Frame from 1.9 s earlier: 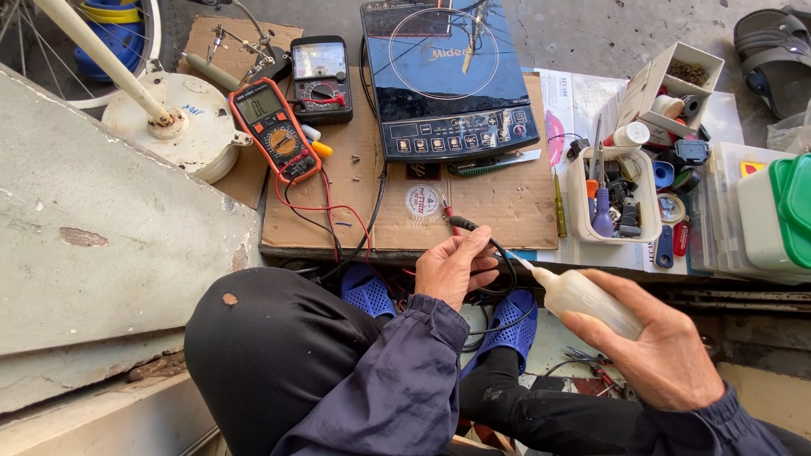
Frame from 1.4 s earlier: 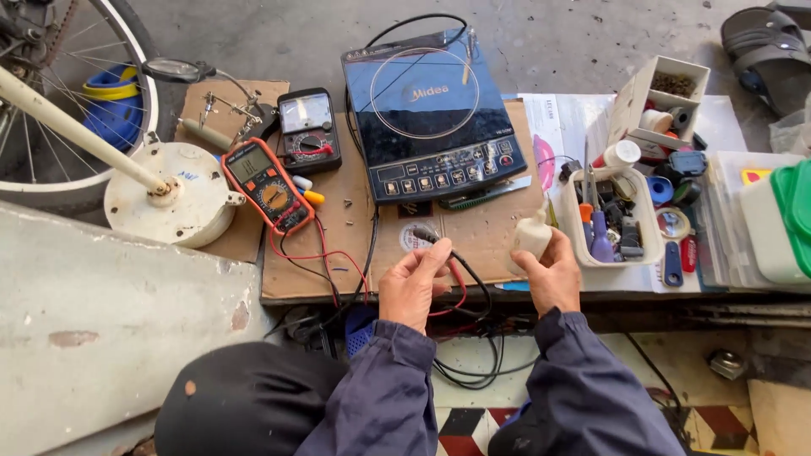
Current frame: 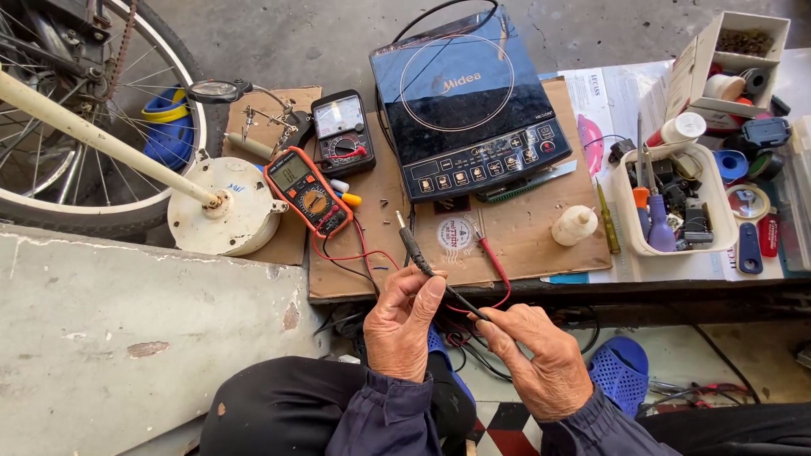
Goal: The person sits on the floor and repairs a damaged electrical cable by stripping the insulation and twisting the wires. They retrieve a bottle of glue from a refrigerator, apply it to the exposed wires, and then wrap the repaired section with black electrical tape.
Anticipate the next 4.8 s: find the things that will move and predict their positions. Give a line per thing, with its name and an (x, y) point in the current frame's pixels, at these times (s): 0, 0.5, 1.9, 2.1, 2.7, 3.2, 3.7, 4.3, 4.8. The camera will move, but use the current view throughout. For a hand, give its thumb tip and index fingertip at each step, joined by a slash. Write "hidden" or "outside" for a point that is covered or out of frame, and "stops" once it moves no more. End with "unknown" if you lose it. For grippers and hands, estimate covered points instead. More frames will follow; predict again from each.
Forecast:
black cable with jack plugs: (464, 303) (471, 303) (475, 298) (477, 298) (475, 293) (473, 290) (482, 307) stops
left hand: (439, 286)/(439, 280) (452, 288)/(450, 286) (461, 272)/(455, 273) (450, 277)/(451, 279) (483, 296)/(480, 294) (481, 292)/(475, 292) (486, 294)/(479, 294) (482, 290)/(482, 298) (477, 289)/(477, 294)
right hand: (488, 335)/(482, 309) (491, 331)/(484, 318) (480, 307)/(470, 313) (479, 308)/(471, 312) (482, 303)/(475, 308) (476, 304)/(471, 305) (481, 326)/(478, 307) (530, 289)/(518, 306) (524, 271)/(510, 296)

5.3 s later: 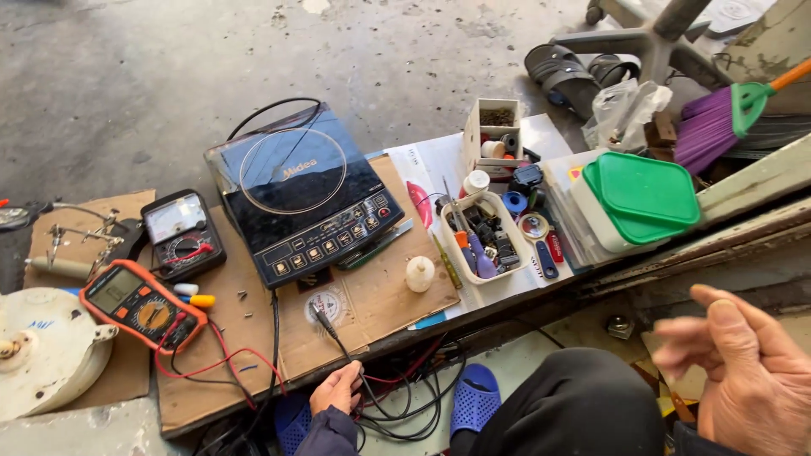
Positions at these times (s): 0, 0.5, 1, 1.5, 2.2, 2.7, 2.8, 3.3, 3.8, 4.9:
left hand: (357, 362)/(357, 367) (357, 363)/(361, 367) (359, 371)/(360, 371) (363, 366)/(360, 368) (363, 367)/(362, 373) (357, 366)/(354, 375) (337, 361)/(337, 371) (342, 350)/(326, 360) (343, 350)/(324, 363) (344, 344)/(325, 364)
right hand: (717, 303)/(700, 289) (488, 345)/(476, 329) (358, 343)/(357, 340) (415, 349)/(408, 361) (378, 382)/(378, 389) (359, 383)/(367, 396) (361, 381)/(367, 395) (362, 383)/(365, 396) (363, 379)/(365, 395) (366, 376)/(369, 392)

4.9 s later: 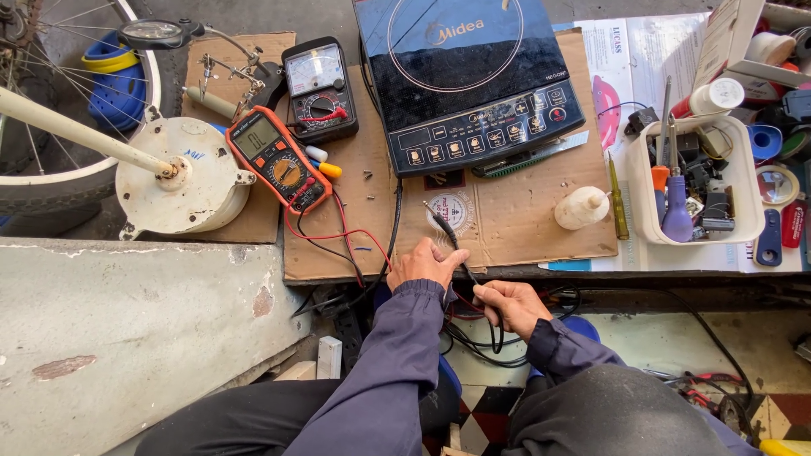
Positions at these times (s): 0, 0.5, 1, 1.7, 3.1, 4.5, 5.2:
black cable with jack plugs: (478, 286) (479, 290) (478, 283) (478, 281) (485, 268) (488, 275) (499, 259)
left hand: (466, 251)/(439, 264) (468, 248)/(440, 266) (469, 248)/(440, 265) (469, 248)/(439, 264) (472, 242)/(451, 263) (477, 247)/(466, 284) (488, 236)/(478, 249)
right hand: (477, 289)/(475, 304) (482, 286)/(479, 300) (478, 285)/(477, 300) (477, 284)/(474, 295) (486, 279)/(477, 280) (498, 277)/(494, 290) (504, 267)/(495, 271)

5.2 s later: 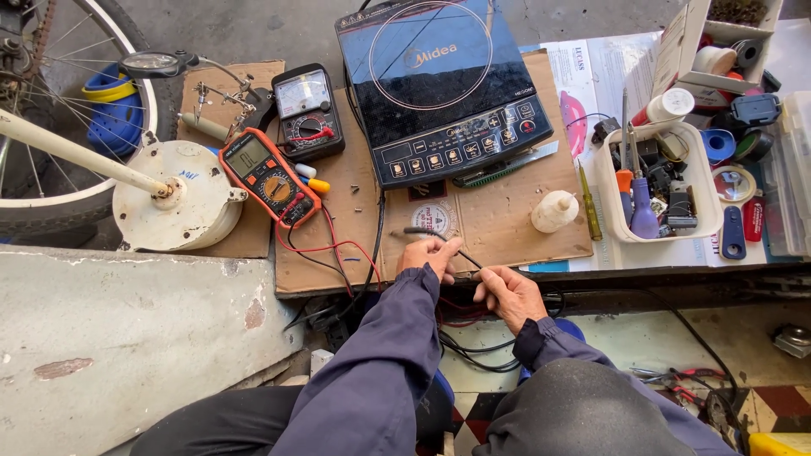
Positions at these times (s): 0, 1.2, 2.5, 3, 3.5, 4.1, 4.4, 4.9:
black cable with jack plugs: (475, 263) (464, 276) (466, 276) (471, 282) (460, 220) (439, 222) (454, 250) (405, 220)
left hand: (463, 241)/(455, 254) (454, 254)/(449, 286) (464, 273)/(448, 293) (451, 260)/(450, 269) (329, 117)/(345, 132) (88, 85)/(132, 110) (124, 147)/(149, 156) outside
right hand: (481, 271)/(473, 275) (475, 285)/(470, 290) (479, 284)/(471, 289) (481, 296)/(473, 290) (541, 281)/(526, 277) (720, 297)/(687, 305) (750, 294)/(731, 269) outside

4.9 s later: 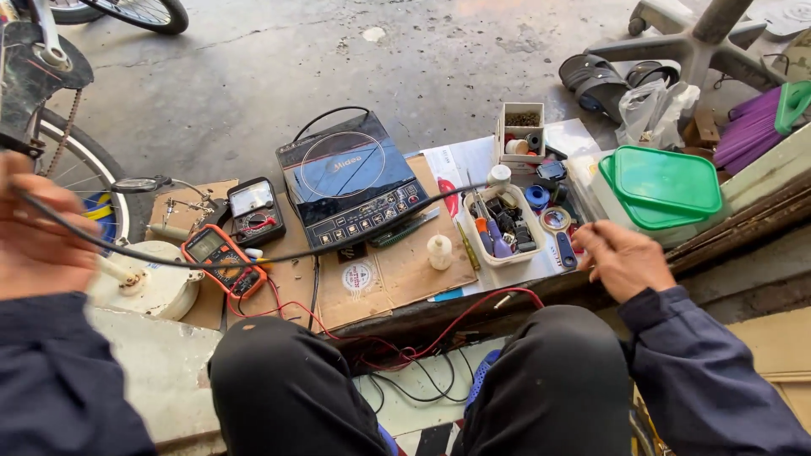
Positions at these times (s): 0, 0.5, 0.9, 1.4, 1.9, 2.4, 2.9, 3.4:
black cable with jack plugs: (323, 250) (427, 192) (378, 173) (362, 236) (363, 245) (368, 246) (372, 247) (377, 249)
left hand: (16, 170)/(30, 174) (225, 278)/(245, 263) (287, 297)/(291, 276) (320, 292)/(314, 278) (321, 293)/(326, 285) (322, 300)/(329, 290) (324, 304)/(332, 292) (327, 311)/(335, 295)
right hand: (578, 236)/(575, 238) (584, 175)/(580, 189) (537, 215)/(547, 254) (444, 312)/(441, 313) (442, 319)/(441, 315) (448, 325)/(447, 317) stops

